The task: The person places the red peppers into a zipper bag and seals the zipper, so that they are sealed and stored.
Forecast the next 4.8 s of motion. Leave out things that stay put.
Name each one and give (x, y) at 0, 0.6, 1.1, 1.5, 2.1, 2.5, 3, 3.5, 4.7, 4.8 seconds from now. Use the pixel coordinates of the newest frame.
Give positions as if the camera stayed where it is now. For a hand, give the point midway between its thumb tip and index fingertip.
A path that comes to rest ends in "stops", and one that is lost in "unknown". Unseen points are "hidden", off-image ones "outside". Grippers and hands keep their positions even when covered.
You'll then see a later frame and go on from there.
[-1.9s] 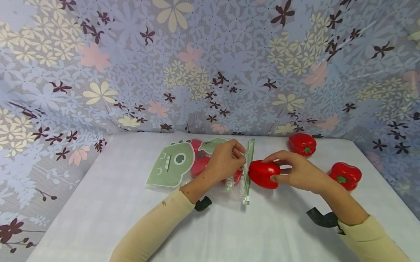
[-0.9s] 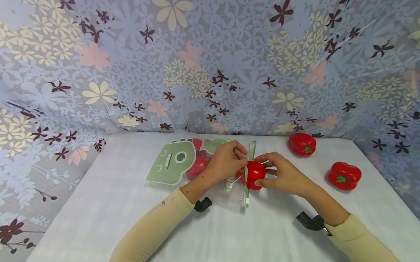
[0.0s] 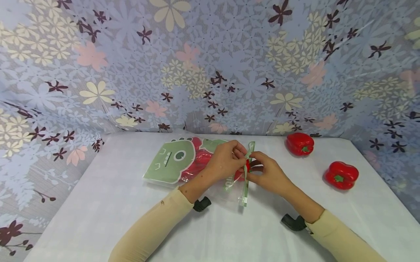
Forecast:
right hand: (248, 166) (245, 163) (242, 169) (246, 169) (258, 167) (275, 167) (301, 166) (327, 164) (342, 171) (342, 170)

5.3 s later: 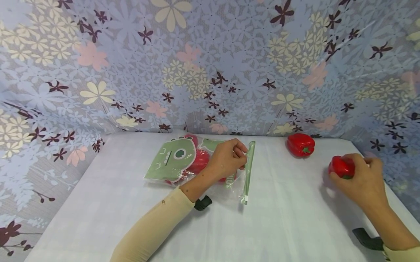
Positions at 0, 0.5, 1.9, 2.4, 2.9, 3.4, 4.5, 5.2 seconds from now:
red bell pepper: (343, 168) (330, 166) (285, 171) (265, 177) (253, 180) (248, 177) (245, 166) hidden
right hand: (344, 167) (331, 167) (290, 175) (272, 177) (262, 179) (255, 176) (251, 163) (251, 154)

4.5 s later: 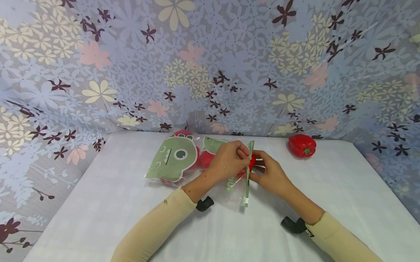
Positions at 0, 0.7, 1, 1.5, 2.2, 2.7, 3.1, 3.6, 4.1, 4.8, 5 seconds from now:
red bell pepper: (302, 146) (302, 146) (302, 146) (302, 146) (302, 146) (302, 146) (301, 143) (301, 144) (301, 145) (295, 148) (289, 150)
right hand: (252, 163) (252, 154) (250, 153) (246, 156) (258, 151) (278, 146) (299, 138) (303, 141) (304, 142) (300, 146) (294, 148)

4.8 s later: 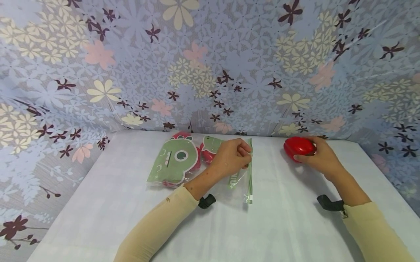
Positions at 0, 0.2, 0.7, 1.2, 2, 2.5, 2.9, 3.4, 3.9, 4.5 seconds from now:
red bell pepper: (299, 148) (293, 151) (279, 161) (267, 167) (251, 174) (246, 176) (240, 178) (225, 181) (221, 181) (221, 181)
right hand: (304, 147) (298, 149) (283, 159) (273, 166) (258, 171) (254, 173) (252, 173) (248, 173) (246, 174) (252, 175)

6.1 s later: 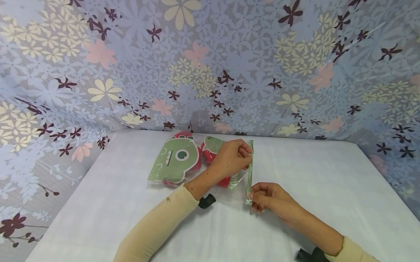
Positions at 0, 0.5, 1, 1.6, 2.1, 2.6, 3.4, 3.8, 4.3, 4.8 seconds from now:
red bell pepper: (223, 181) (223, 181) (223, 181) (223, 181) (223, 181) (223, 181) (222, 169) stops
left hand: (255, 156) (255, 157) (255, 155) (253, 170) (260, 204) (262, 202) (251, 194) (252, 197) stops
right hand: (253, 195) (253, 196) (253, 196) (256, 192) (256, 188) (255, 186) (254, 194) (254, 192) (255, 178) (255, 163)

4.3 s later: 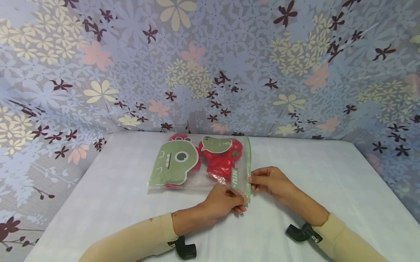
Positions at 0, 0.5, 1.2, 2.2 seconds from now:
right hand: (253, 178) (253, 163) (253, 150) unknown

